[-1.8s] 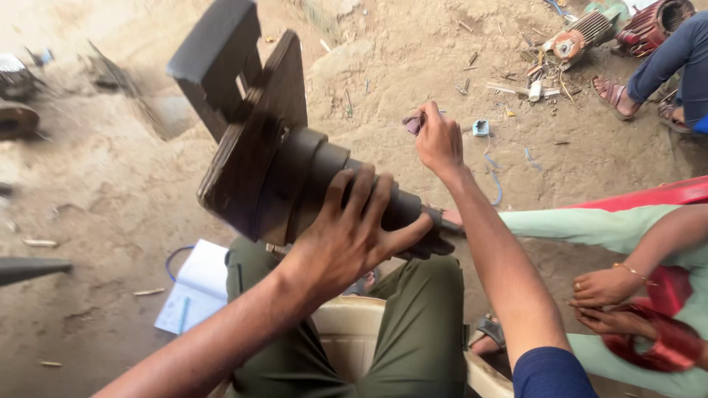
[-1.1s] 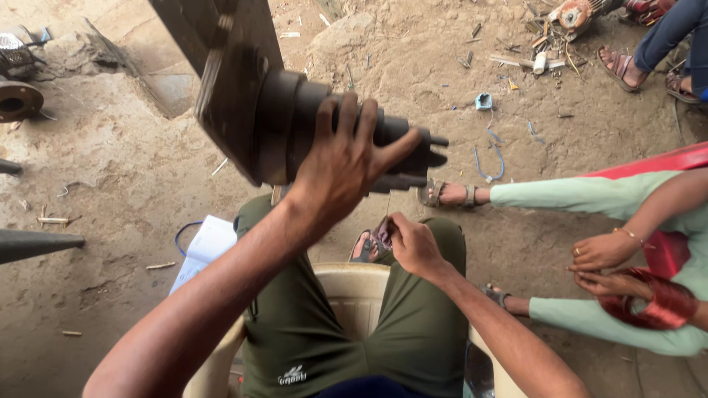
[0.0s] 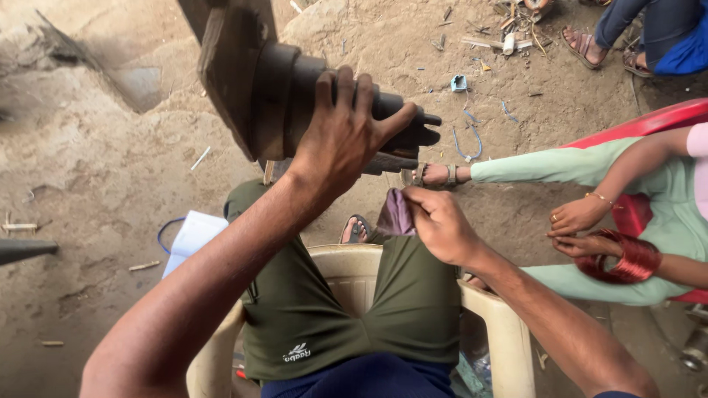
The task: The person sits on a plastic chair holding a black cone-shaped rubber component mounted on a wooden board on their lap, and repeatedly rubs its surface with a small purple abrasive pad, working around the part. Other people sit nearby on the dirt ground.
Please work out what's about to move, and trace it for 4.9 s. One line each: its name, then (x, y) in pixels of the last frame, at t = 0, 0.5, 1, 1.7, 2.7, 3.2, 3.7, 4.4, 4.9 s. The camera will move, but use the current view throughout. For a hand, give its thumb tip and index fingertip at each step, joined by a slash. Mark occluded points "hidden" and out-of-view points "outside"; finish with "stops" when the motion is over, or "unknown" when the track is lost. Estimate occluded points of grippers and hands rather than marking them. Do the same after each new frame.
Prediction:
small purple cloth pad: (396, 214) (416, 221) (433, 194) (418, 190) (425, 68) (379, 229) (421, 76) (421, 75) (422, 60)
thin copper winding wire: hidden hidden hidden hidden (414, 114) (413, 119) (413, 125) stops
left hand: (372, 131)/(415, 99) (381, 138)/(421, 104) (405, 130)/(431, 102) (377, 127)/(388, 79) (365, 131)/(366, 87) (356, 111)/(347, 73) (366, 124)/(360, 85) (364, 122)/(358, 80) (364, 121)/(359, 77)
right hand: (409, 204)/(400, 207) (425, 208)/(408, 213) (445, 187)/(420, 174) (430, 181)/(409, 173) (428, 49)/(425, 61) (395, 221)/(378, 222) (432, 57)/(419, 74) (418, 88)/(413, 92) (414, 85)/(418, 90)

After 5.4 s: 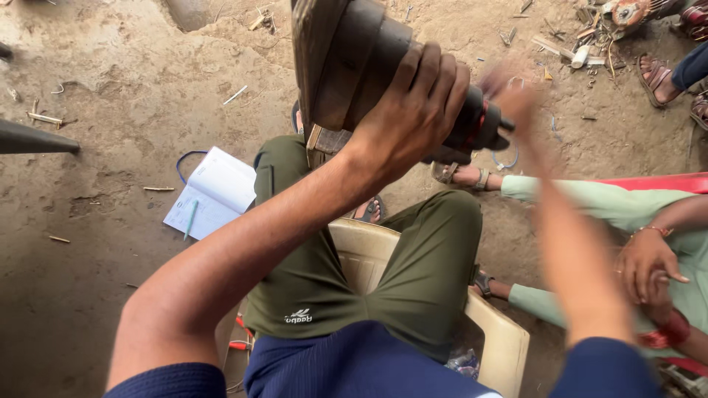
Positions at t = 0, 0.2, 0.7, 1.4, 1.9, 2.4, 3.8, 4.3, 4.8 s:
small purple cloth pad: (496, 80) (421, 227) (427, 216) (577, 31) (575, 21) (565, 29) (505, 187) (471, 208) (515, 196)
thin copper winding wire: (480, 122) (481, 122) (483, 118) (486, 136) (480, 124) (483, 125) (477, 111) (477, 118) (480, 124)
left hand: (441, 105)/(453, 56) (441, 103)/(455, 54) (439, 102)/(455, 53) (449, 114)/(462, 67) (446, 110)/(452, 57) (449, 111)/(455, 59) (440, 96)/(451, 50) (437, 99)/(451, 55) (448, 112)/(456, 56)
right hand: (470, 109)/(470, 102) (437, 228)/(436, 221) (436, 218)/(437, 205) (557, 71)/(548, 66) (542, 61)/(535, 53) (550, 70)/(541, 61) (515, 165)/(500, 156) (502, 192)/(493, 197) (533, 169)/(517, 171)

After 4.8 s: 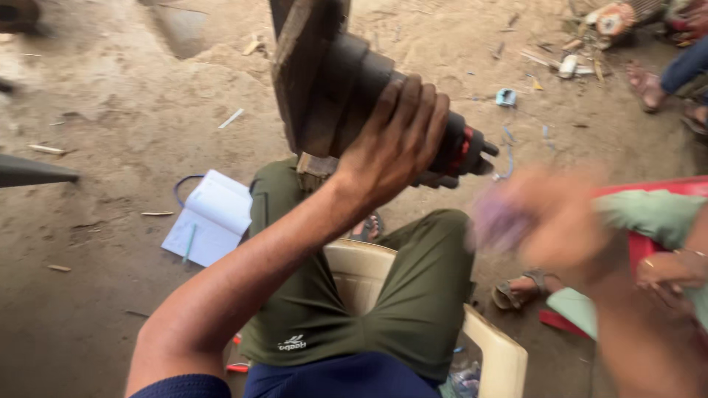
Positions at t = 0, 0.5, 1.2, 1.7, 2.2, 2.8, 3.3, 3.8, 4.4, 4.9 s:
small purple cloth pad: (499, 219) (481, 218) (483, 63) (505, 58) (533, 74) (474, 86) (514, 61) (529, 55) (498, 65) (477, 72)
thin copper winding wire: (462, 149) (459, 139) (457, 149) (456, 146) (460, 148) (459, 143) (457, 141) (457, 144) (450, 135) (459, 136)
left hand: (429, 142)/(432, 90) (420, 129)/(427, 82) (416, 135)/(427, 92) (416, 135)/(427, 88) (419, 133)/(428, 89) (419, 129)/(427, 85) (413, 128)/(424, 83) (416, 132)/(428, 88) (414, 126)/(420, 80) (417, 127)/(423, 78)
right hand: (515, 192)/(500, 195) (501, 190)/(482, 193) (493, 73)/(473, 73) (521, 71)/(495, 71) (535, 88)/(515, 107) (485, 102)/(469, 94) (513, 101)/(501, 91) (521, 92)/(506, 94) (451, 119)/(437, 122) (476, 109)/(478, 114)

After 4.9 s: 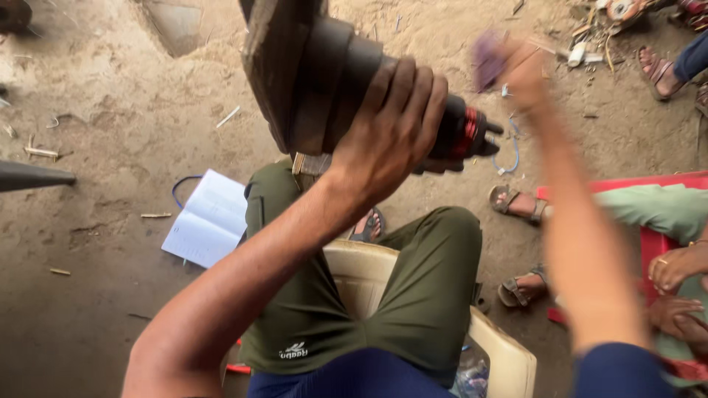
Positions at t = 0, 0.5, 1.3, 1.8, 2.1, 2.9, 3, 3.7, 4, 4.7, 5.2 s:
small purple cloth pad: (488, 61) (475, 62) (414, 219) (416, 191) (623, 25) (419, 203) (448, 225) (538, 37) (455, 219) (592, 29) (550, 120)
thin copper winding wire: (468, 130) (467, 128) (481, 115) (488, 97) (495, 112) (475, 118) (480, 124) (469, 130) (470, 122) stops
left hand: (424, 123)/(431, 70) (422, 117)/(430, 66) (424, 112)/(443, 50) (437, 110)/(437, 40) (460, 110)/(459, 49) (427, 117)/(441, 55) (427, 116)/(445, 60) (418, 120)/(441, 68) (418, 111)/(440, 57) (430, 127)/(446, 65) (431, 127)/(441, 63)
right hand: (486, 101)/(489, 107) (480, 87)/(480, 93) (426, 211)/(426, 214) (428, 183)/(427, 187) (589, 54)/(582, 61) (430, 192)/(427, 196) (461, 206)/(457, 211) (526, 78)/(518, 82) (469, 212)/(462, 216) (570, 66)/(559, 68) (558, 110)/(541, 114)

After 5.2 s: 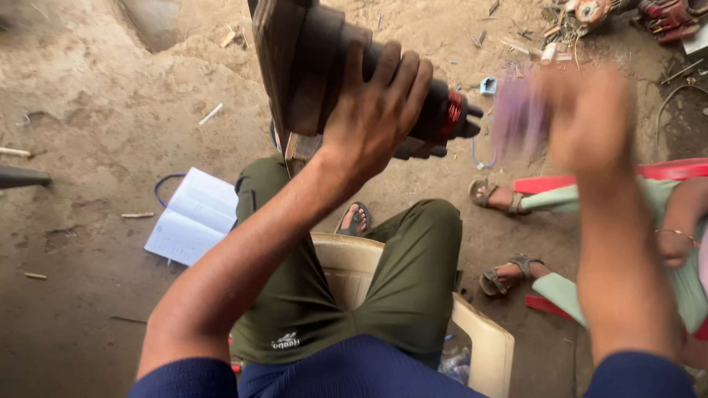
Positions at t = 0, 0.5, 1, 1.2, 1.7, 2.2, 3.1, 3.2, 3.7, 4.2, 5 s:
small purple cloth pad: (518, 114) (509, 141) (494, 171) (432, 74) (445, 62) (476, 25) (414, 232) (487, 139) (476, 192) (393, 226) (506, 51)
thin copper winding wire: (450, 116) (450, 122) (449, 123) (442, 121) (444, 121) (446, 129) (439, 110) (445, 122) (447, 118) (443, 114) (456, 133)
left hand: (412, 122)/(419, 62) (416, 126)/(423, 62) (410, 126)/(418, 67) (396, 115)/(415, 62) (397, 115)/(416, 62) (405, 124)/(420, 69) (404, 111)/(414, 60) (405, 121)/(420, 68) (397, 112)/(418, 64) (413, 126)/(419, 57) (424, 156)/(430, 75)
right hand: (525, 105)/(510, 109) (516, 130)/(500, 131) (501, 146)/(487, 146) (441, 89)/(429, 88) (457, 78)/(444, 75) (486, 49)/(472, 44) (438, 213)/(424, 212) (501, 130)/(483, 127) (486, 153)/(468, 150) (406, 222)/(400, 214) (517, 52)/(500, 65)

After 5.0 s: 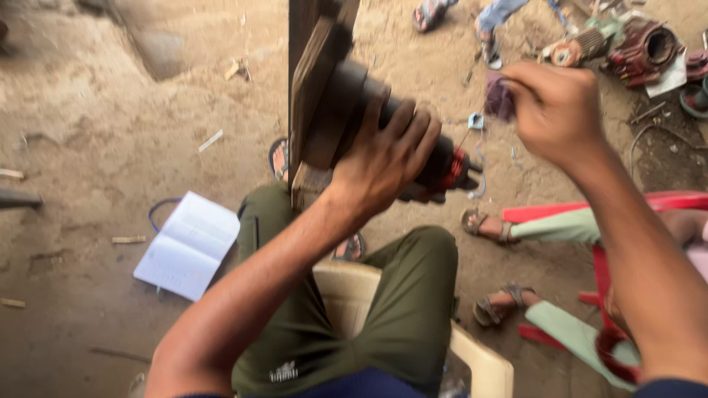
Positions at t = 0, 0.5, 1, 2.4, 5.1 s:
small purple cloth pad: (499, 96) (482, 159) (480, 163) (382, 239) (368, 285)
thin copper winding wire: (455, 167) (453, 172) (450, 171) (432, 156) hidden
left hand: (426, 188)/(433, 116) (414, 164)/(431, 121) (426, 180)/(431, 120) (397, 145)/(411, 104) unknown
right hand: (509, 98)/(494, 108) (499, 169)/(497, 172) (494, 168)/(493, 170) (392, 217)/(386, 219) (355, 257)/(347, 269)

